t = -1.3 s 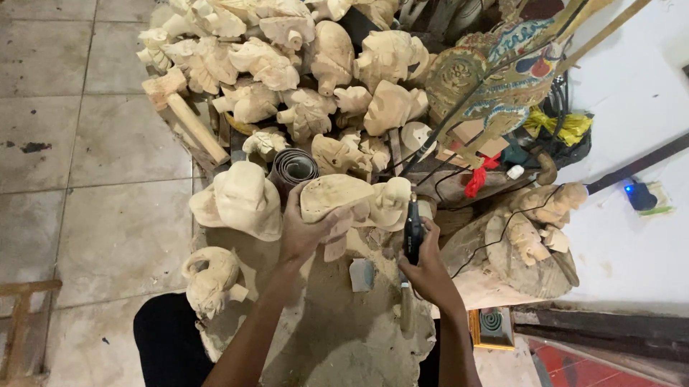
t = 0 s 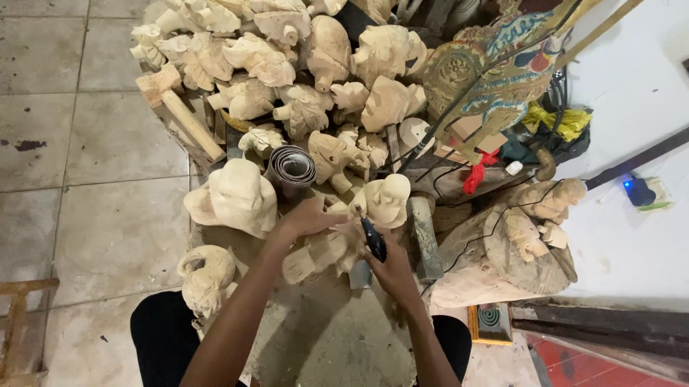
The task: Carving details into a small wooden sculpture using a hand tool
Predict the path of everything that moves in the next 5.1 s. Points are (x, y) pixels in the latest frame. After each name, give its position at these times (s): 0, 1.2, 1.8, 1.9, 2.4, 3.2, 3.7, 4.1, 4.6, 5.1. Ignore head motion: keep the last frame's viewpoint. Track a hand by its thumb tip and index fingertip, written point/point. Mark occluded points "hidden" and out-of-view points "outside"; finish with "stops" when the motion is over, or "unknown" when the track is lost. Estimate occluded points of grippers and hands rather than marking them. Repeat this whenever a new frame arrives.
small wooden figure sculpture with flat base: (323, 247) (330, 238) stops
black corded rotary carving tool: (374, 239) (384, 226) (378, 226) (378, 226) (384, 236) (383, 230) stops
left hand: (357, 223)/(336, 214) (353, 268)/(326, 206) stops
right hand: (359, 246)/(366, 232) (378, 229)/(379, 212) (377, 229)/(370, 210) (378, 231)/(373, 214) (383, 240)/(375, 224) (386, 238)/(375, 222) (387, 234)/(381, 225) (390, 235)/(381, 217) stops

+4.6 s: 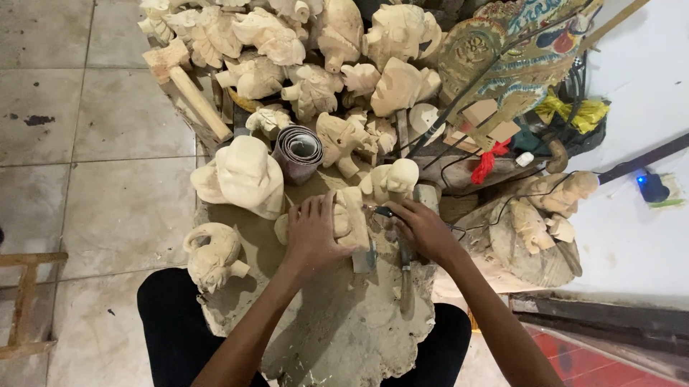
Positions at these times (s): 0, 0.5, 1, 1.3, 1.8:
black corded rotary carving tool: (391, 214) (390, 216) (391, 224) (395, 232) (396, 242)
right hand: (392, 218)/(383, 199) (392, 219)/(383, 201) (390, 227)/(384, 213) (396, 238)/(388, 224) (401, 248)/(391, 233)

